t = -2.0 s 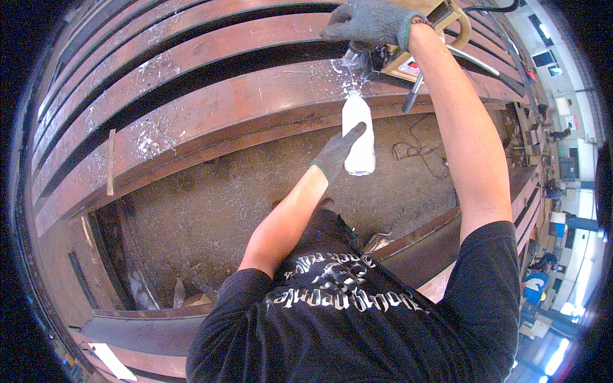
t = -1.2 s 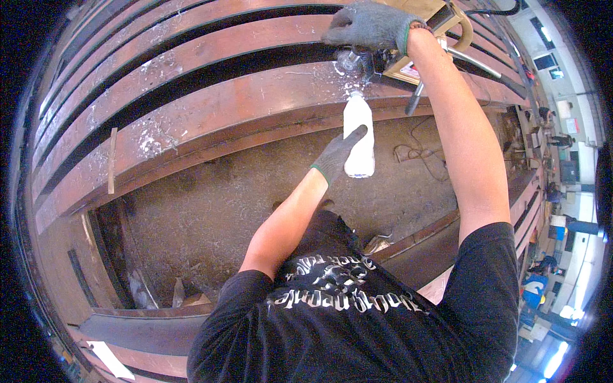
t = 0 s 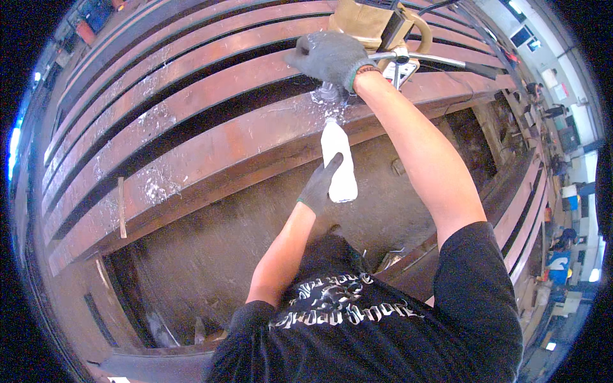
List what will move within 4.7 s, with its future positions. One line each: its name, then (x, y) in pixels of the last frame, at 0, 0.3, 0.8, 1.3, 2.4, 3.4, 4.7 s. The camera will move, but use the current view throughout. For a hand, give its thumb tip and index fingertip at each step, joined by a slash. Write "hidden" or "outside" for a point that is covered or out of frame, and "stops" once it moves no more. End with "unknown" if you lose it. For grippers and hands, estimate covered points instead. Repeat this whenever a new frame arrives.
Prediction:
right hand: (287, 57)/(308, 56) (288, 69)/(307, 64) (288, 71)/(307, 66) (289, 70)/(307, 64) (288, 73)/(306, 69) (287, 74)/(308, 69) (294, 76)/(317, 72)

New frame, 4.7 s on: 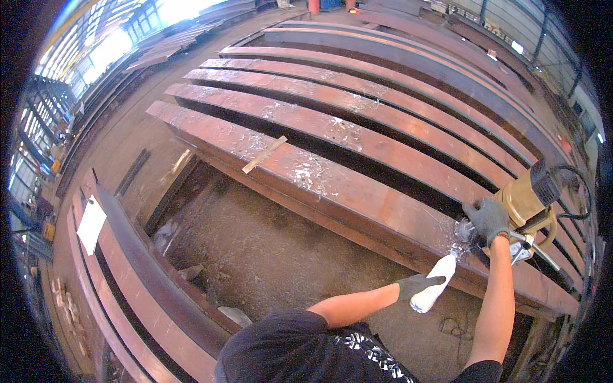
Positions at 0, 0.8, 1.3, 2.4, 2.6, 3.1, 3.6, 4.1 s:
white plastic bottle: (435, 282) (432, 283) (432, 284) (426, 282) (426, 282) (409, 266) (390, 234) (358, 187)
yellow magnetic drill press: (526, 206) (527, 208) (528, 208) (521, 215) stops
left hand: (444, 280)/(439, 288) (440, 281)/(432, 291) (438, 281)/(434, 290) (430, 273)/(428, 284) (430, 273)/(427, 283) (409, 266)/(406, 263) (391, 237)/(385, 225) (369, 194)/(346, 176)
right hand: (465, 205)/(477, 214) (463, 205)/(472, 214) (461, 205)/(469, 212) (454, 205)/(461, 203) (456, 205)/(461, 204) (460, 205)/(463, 205) (449, 212)/(457, 212) (577, 287)/(571, 282)

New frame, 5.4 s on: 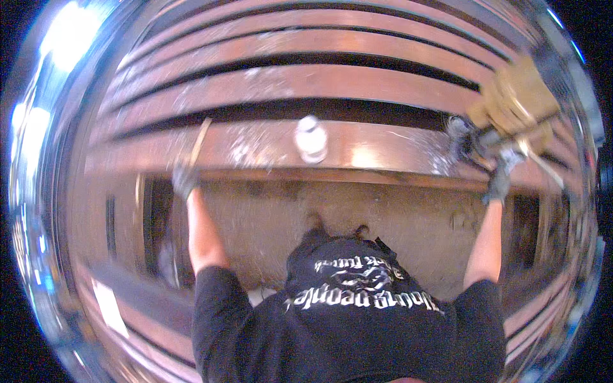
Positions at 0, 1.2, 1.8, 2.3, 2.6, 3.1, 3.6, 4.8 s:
yellow magnetic drill press: (512, 107) (483, 100) (482, 102) (482, 105) (480, 107) (483, 111) (485, 113) (496, 108)
thin flat brown strip: (199, 143) (458, 159) (451, 158) (402, 130) (435, 183) (430, 168) (413, 133) (389, 157)
left hand: (193, 164)/(184, 159) (428, 155)/(423, 148) (431, 153)/(426, 144) (381, 142)/(372, 137) (403, 199)/(399, 194) (402, 183)/(398, 174) (402, 147)/(398, 137) (434, 99)/(414, 76)
right hand: (500, 159)/(498, 155) (479, 157)/(480, 158) (481, 157)/(481, 158) (482, 160)/(483, 160) (482, 160)/(482, 161) (484, 160)/(483, 165) (485, 158)/(483, 163) (488, 167)/(486, 168)

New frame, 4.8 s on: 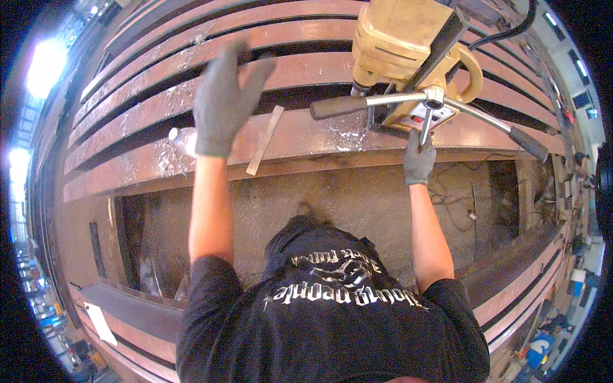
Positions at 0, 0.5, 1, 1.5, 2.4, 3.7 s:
yellow magnetic drill press: (414, 61) (415, 50) (368, 52) (382, 31) (398, 29) (388, 56)
left hand: (275, 70)/(252, 55) (426, 18)/outside (406, 45)/outside (437, 28)/outside outside outside
right hand: (414, 131)/(416, 133) (413, 132)/(416, 136) (437, 91)/(441, 81) (430, 56)/(434, 55) (447, 50)/(452, 49) (427, 68)/(434, 72)

